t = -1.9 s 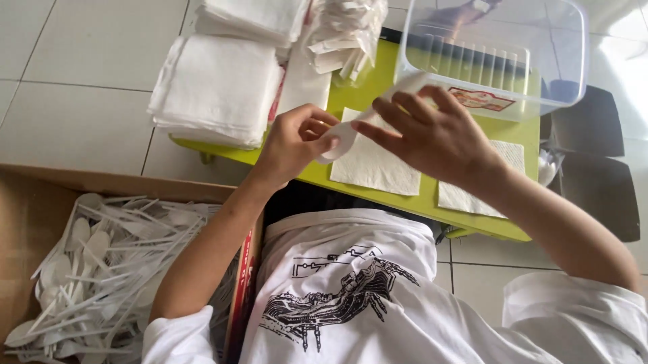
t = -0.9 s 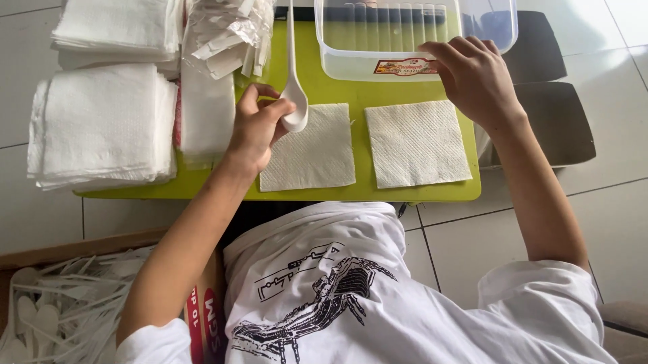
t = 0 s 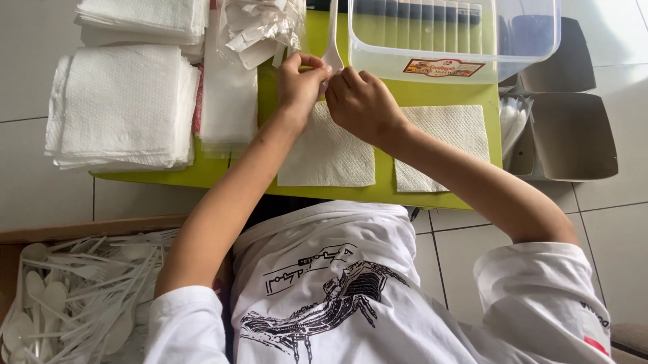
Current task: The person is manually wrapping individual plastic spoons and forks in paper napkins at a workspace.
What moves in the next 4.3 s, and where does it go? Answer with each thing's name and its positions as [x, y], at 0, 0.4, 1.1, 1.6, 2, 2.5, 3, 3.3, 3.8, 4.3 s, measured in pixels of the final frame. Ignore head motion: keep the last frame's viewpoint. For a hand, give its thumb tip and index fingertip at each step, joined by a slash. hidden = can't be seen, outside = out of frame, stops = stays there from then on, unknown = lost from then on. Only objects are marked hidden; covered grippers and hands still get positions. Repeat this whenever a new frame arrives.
plastic bag of small white paper packets: [261, 28] [261, 28] [261, 28] [261, 28] [261, 28] [261, 16] [247, 10] [239, 8] [236, 17] [211, 19]
left hand: [328, 70]/[322, 65] [264, 52]/[266, 45] [319, 94]/[329, 71] [325, 95]/[333, 69] [287, 72]/[296, 62] [259, 90]/[240, 89] [263, 93]/[238, 86] [261, 93]/[239, 87] [244, 95]/[241, 91] [188, 146]/[152, 121]
right hand: [343, 83]/[335, 84] [351, 86]/[341, 93] [349, 85]/[343, 86] [360, 86]/[354, 84] [330, 88]/[329, 61] [256, 19]/outside [280, 13]/outside [282, 19]/outside [278, 27]/outside [198, 84]/outside

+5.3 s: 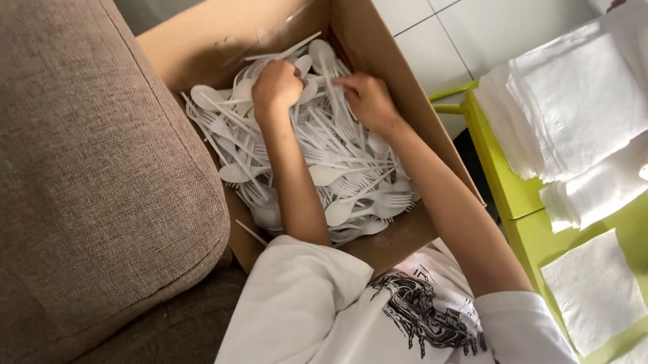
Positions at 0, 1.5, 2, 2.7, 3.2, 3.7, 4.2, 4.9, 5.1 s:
bunch of white plastic forks: hidden [346, 38] [276, 57] [314, 59] [321, 79] [330, 90] [315, 73] [349, 68] [349, 64]
left hand: [302, 81]/[299, 85] [352, 35]/[359, 22] [271, 32]/outside [314, 45]/[326, 36] [344, 30]/[341, 35] [356, 106]/[353, 85] [326, 75]/[318, 82] [362, 43]/[353, 59] [359, 47]/[355, 35]
right hand: [344, 91]/[331, 77] [343, 73]/[346, 85] [325, 146]/[322, 146] [340, 134]/[344, 123] [340, 114]/[345, 117] [348, 137]/[326, 107] [342, 149]/[347, 145] [356, 86]/[362, 82] [352, 85]/[355, 74]

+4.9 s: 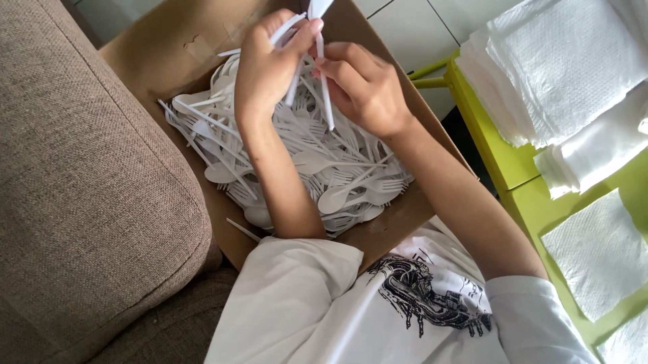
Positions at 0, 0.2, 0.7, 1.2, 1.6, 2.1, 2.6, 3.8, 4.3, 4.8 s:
bunch of white plastic forks: [309, 51] [310, 46] [270, 36] [266, 33] [262, 35] [247, 40] [214, 45] [221, 42] hidden hidden
left hand: [319, 22]/[314, 40] [318, 27]/[313, 14] [273, 7]/[269, 6] [268, 3]/outside [259, 4]/outside [245, 5]/outside outside outside unknown
right hand: [319, 69]/[323, 64] [317, 68]/[316, 56] [313, 129]/[295, 107] [345, 130]/[330, 124] [321, 89]/[322, 84] [313, 129]/[309, 117] [314, 111]/[305, 89] [304, 125]/[303, 114] [312, 146]/[323, 147] [315, 126]/[310, 128]

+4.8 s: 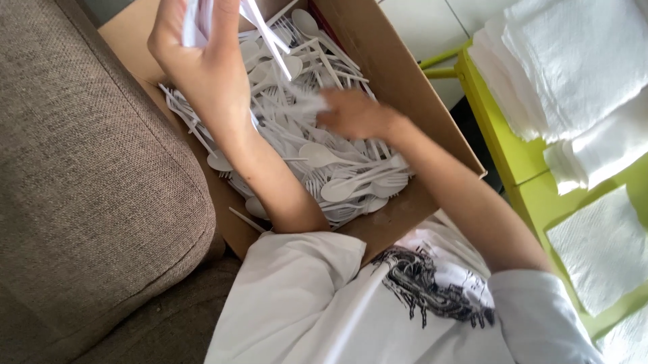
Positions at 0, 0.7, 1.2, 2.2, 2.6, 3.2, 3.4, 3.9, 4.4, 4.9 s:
bunch of white plastic forks: hidden outside outside outside outside outside [638, 331] [621, 298] [632, 307] [626, 298]
right hand: [318, 118]/[312, 120] outside [592, 303]/[635, 290] outside [628, 347]/[629, 342] [582, 346]/[577, 335] [592, 356]/[594, 337] [577, 316]/[590, 313] [602, 323]/[616, 323] [604, 334]/[608, 331]

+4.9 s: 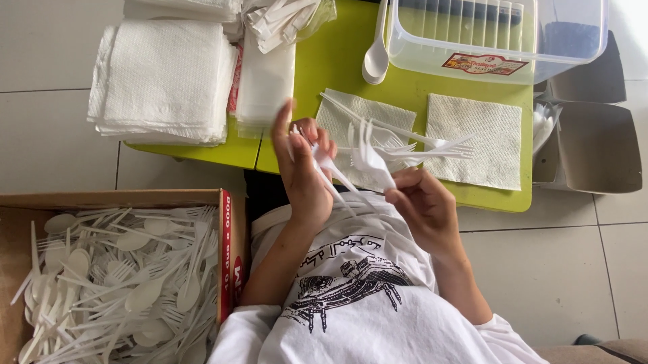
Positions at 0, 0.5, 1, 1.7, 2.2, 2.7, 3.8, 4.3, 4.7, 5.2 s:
bunch of white plastic forks: [349, 170] [345, 176] [346, 185] [348, 180] [344, 183] [345, 177] [344, 184] [344, 183] [353, 177] [352, 178]
white plastic fork: [415, 155] [415, 155] [415, 155] [415, 155] [415, 155] [425, 140] [354, 191] hidden hidden hidden
white plastic fork: [433, 152] [433, 152] [433, 152] [433, 152] [433, 152] [433, 152] [433, 152] [427, 155] [401, 169] [364, 171]
left hand: [293, 137]/[295, 107] [298, 145]/[316, 137] [308, 163]/[328, 145] [300, 141]/[315, 140] [293, 142]/[301, 125] [295, 135]/[305, 125] [314, 143]/[311, 127] [308, 139]/[314, 131] [310, 136]/[316, 129] [303, 143]/[314, 133]
right hand: [387, 193]/[389, 187] [364, 201]/[367, 196] [364, 209]/[363, 203] [365, 203]/[362, 180] [397, 185]/[396, 168] [450, 158]/[443, 155] [365, 207]/[363, 200] [451, 153]/[441, 140] [429, 175]/[424, 174] [394, 182]/[381, 181]

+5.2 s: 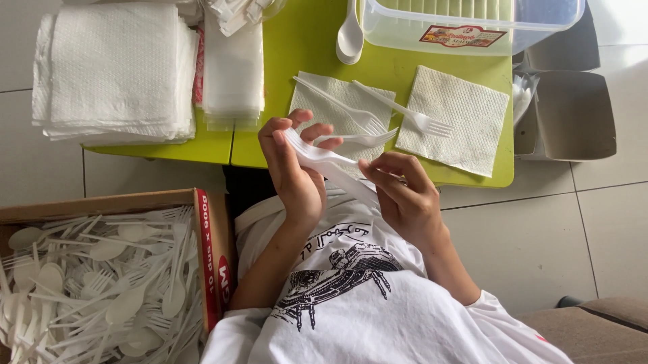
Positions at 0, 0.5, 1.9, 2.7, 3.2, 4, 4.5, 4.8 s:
bunch of white plastic forks: [332, 170] [324, 176] [352, 186] [327, 193] [339, 197] [346, 169] [320, 167] [313, 177]
white plastic fork: [405, 111] [405, 111] [355, 177] hidden hidden hidden hidden hidden
white plastic fork: [352, 139] [352, 139] [352, 139] [359, 140] [461, 177] [349, 164] hidden hidden
white plastic fork: [343, 106] [343, 106] [343, 106] [343, 106] [343, 106] [343, 106] [343, 106] [352, 124]
left hand: [276, 136]/[287, 124] [272, 133]/[282, 130] [330, 151]/[349, 135] [313, 134]/[323, 125] [319, 141]/[335, 125] [327, 142]/[330, 116] [283, 128]/[281, 108] [281, 127]/[283, 114]
right hand: [376, 170]/[362, 170] [428, 144]/[435, 128] [352, 154]/[359, 144] [386, 145]/[383, 142] [489, 154]/[499, 132] [353, 133]/[341, 134] [368, 139]/[372, 117] [397, 122]/[386, 114]

